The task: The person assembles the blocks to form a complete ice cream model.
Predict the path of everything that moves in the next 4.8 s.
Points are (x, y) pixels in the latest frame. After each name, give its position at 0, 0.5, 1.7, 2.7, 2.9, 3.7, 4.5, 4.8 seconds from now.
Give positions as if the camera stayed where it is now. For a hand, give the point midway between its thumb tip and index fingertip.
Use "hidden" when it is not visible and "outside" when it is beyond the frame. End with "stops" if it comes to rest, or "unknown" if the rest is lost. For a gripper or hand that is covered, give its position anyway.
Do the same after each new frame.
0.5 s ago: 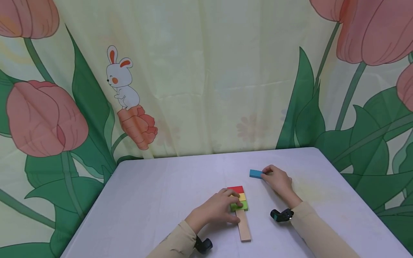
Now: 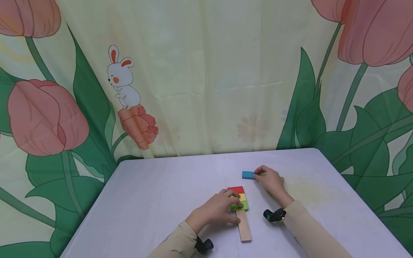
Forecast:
blue rectangular block: (248, 175) (242, 176) (233, 179) (233, 179) (233, 179) (234, 178) (234, 182) (234, 183)
left hand: (244, 217) (244, 217) (244, 216) (232, 186) (227, 180) (230, 183) (231, 187) (231, 187)
right hand: (258, 176) (251, 176) (241, 179) (245, 175) (245, 176) (245, 179) (245, 182) (246, 183)

